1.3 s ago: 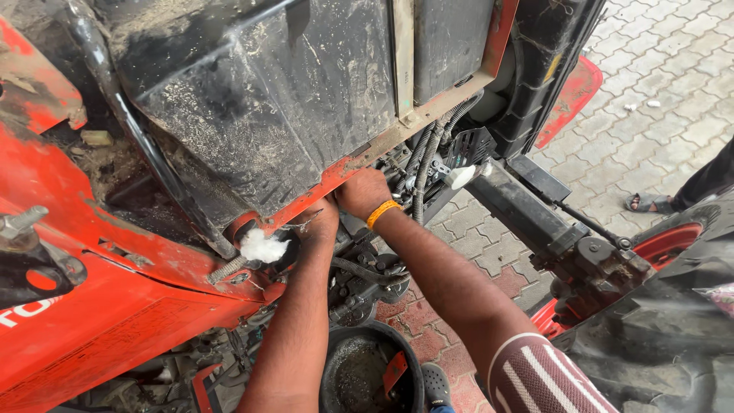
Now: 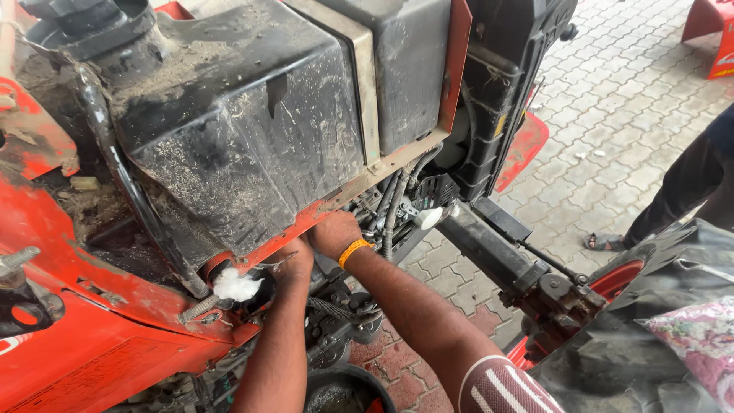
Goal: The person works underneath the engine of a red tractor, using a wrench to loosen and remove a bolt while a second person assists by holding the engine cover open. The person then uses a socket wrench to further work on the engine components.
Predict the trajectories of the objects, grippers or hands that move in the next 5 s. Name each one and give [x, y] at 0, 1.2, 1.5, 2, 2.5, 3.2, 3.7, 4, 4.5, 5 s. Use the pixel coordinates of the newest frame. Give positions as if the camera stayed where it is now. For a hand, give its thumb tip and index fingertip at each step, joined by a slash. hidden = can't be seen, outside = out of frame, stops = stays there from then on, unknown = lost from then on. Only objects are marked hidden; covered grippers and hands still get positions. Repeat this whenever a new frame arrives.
small metal wrench: hidden hidden hidden hidden hidden [437, 352] [443, 382] [440, 384] [433, 391] [435, 405]
right hand: [307, 228]/[313, 222] [310, 227]/[311, 221] [312, 225]/[314, 221] [307, 227]/[310, 222] [316, 232]/[315, 220] [442, 304]/[419, 317] [427, 333]/[410, 347] [422, 333]/[406, 348] [411, 338]/[397, 356] [410, 349]/[398, 368]

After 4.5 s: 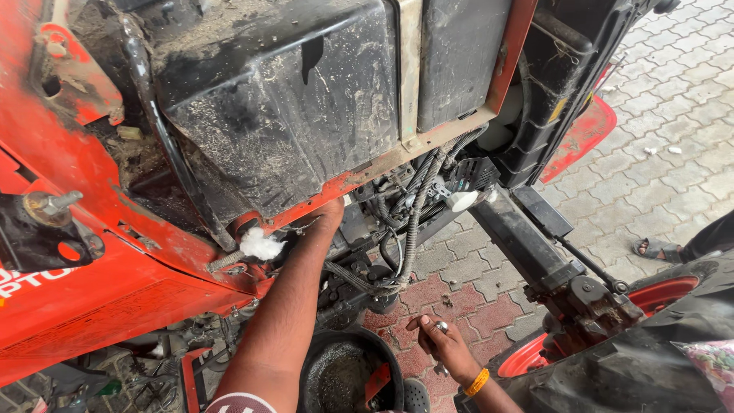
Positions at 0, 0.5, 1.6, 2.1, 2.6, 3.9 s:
left hand: [344, 186]/[334, 187] [341, 186]/[332, 184] [346, 186]/[340, 179] [346, 185]/[333, 173] [345, 183]/[333, 173] [357, 175]/[352, 172]
right hand: [425, 315]/[410, 329] [424, 325]/[410, 340] [354, 410]/outside outside [476, 358]/[465, 338] [456, 281]/[449, 284]

